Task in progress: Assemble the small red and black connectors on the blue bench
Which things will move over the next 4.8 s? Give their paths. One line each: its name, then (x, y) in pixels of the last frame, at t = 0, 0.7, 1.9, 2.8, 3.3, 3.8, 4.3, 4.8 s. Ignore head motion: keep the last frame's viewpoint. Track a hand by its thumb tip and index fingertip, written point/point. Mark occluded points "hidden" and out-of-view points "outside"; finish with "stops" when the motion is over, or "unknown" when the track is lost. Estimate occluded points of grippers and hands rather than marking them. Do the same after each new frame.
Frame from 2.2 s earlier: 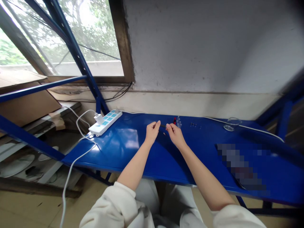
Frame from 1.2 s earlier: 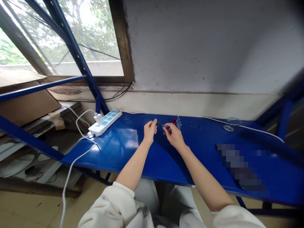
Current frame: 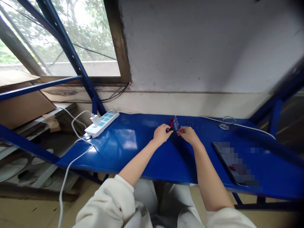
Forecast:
small black connector: (169, 129) (169, 128) (155, 124) (161, 125) (161, 125) (161, 126) (158, 126) (146, 126)
left hand: (172, 131)/(171, 130) (172, 132)/(169, 129) (155, 124)/(155, 124) (159, 127)/(161, 120) (160, 125)/(160, 123) (161, 126)/(159, 124) (161, 128)/(159, 129) (147, 128)/(146, 128)
right hand: (178, 132)/(178, 132) (176, 133)/(178, 133) (164, 130)/(166, 131) (165, 131)/(166, 131) (165, 127)/(165, 127) (163, 129)/(163, 128) (161, 129)/(161, 129) (161, 129)/(160, 127)

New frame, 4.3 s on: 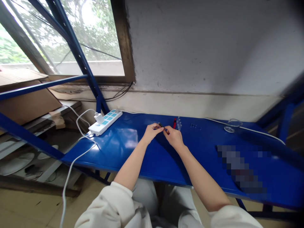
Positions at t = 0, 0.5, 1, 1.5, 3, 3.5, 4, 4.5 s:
small black connector: (161, 126) (149, 126) stops
left hand: (163, 129)/(161, 130) (150, 128)/(148, 128) (149, 128)/(148, 128) (149, 128)/(148, 128) (173, 131)/(174, 130) (169, 126)/(169, 126) (171, 128)/(172, 121) (174, 130)/(176, 124)
right hand: (164, 130)/(164, 129) (164, 130)/(163, 128) (184, 124)/(185, 124) (179, 133)/(181, 132) (179, 131)/(180, 131) (176, 132)/(176, 132) (175, 132)/(176, 132) (176, 129)/(176, 130)

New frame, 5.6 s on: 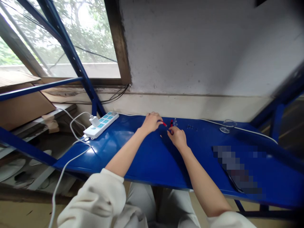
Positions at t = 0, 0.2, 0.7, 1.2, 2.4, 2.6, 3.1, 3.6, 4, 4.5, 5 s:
small red connector: (164, 124) (154, 121) (149, 126) stops
left hand: (162, 123)/(163, 122) (153, 119)/(153, 119) (148, 124)/(149, 124) (148, 125)/(149, 125) (147, 130)/(146, 127) (144, 129)/(144, 128) (142, 128)/(142, 128) (144, 129)/(143, 129) (145, 130)/(143, 130) (146, 132)/(143, 130) (172, 138)/(174, 128)
right hand: (170, 131)/(169, 130) (169, 132)/(168, 132) (169, 132)/(168, 133) (169, 132)/(168, 133) (149, 133)/(152, 130) (148, 132)/(151, 129) (148, 130)/(151, 130) (148, 130)/(150, 130) (149, 131)/(151, 130) (158, 137)/(161, 137) (177, 132)/(179, 130)

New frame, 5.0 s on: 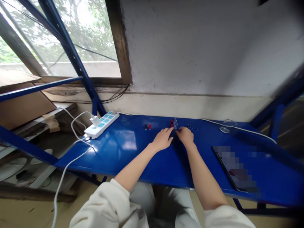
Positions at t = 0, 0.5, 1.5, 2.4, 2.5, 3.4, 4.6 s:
small red connector: (171, 125) (170, 126) (166, 130) (164, 128) (164, 128) (163, 128) (153, 127)
left hand: (173, 137)/(174, 128) (170, 129)/(173, 126) (162, 131)/(163, 131) (161, 129)/(161, 128) (162, 130)/(163, 127) (153, 126)/(156, 123) (143, 127)/(144, 125)
right hand: (177, 132)/(179, 130) (176, 131)/(177, 130) (176, 129)/(176, 130) (169, 133)/(169, 134) (169, 133)/(169, 134) (162, 132)/(162, 132) (155, 132)/(156, 131)

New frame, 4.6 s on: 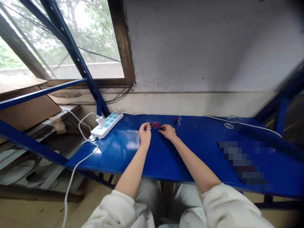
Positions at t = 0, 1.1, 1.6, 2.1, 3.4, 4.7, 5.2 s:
small black connector: hidden hidden hidden (176, 129) (167, 127) (172, 125) (173, 125)
left hand: (148, 125)/(150, 124) (173, 131)/(176, 119) (175, 125)/(177, 121) (175, 130)/(175, 128) (167, 127)/(166, 127) (168, 132)/(170, 122) (170, 133)/(171, 123)
right hand: (160, 131)/(161, 129) (179, 126)/(180, 125) (179, 125)/(180, 124) (179, 124)/(180, 124) (175, 125)/(174, 125) (175, 127)/(175, 129) (174, 126)/(175, 129)

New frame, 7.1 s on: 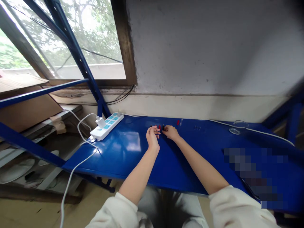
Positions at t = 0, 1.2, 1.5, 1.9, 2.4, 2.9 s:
small red connector: (178, 124) (175, 124) (173, 126) (172, 132) (168, 129) (169, 128)
left hand: (153, 128)/(156, 128) (173, 135)/(175, 134) (171, 135)/(173, 127) (170, 135)/(172, 130) (165, 130)/(165, 128) (166, 130)/(165, 127)
right hand: (163, 132)/(164, 131) (175, 125)/(175, 125) (174, 128)/(173, 127) (174, 133)/(171, 133) (174, 130)/(173, 129) (175, 130)/(172, 128)

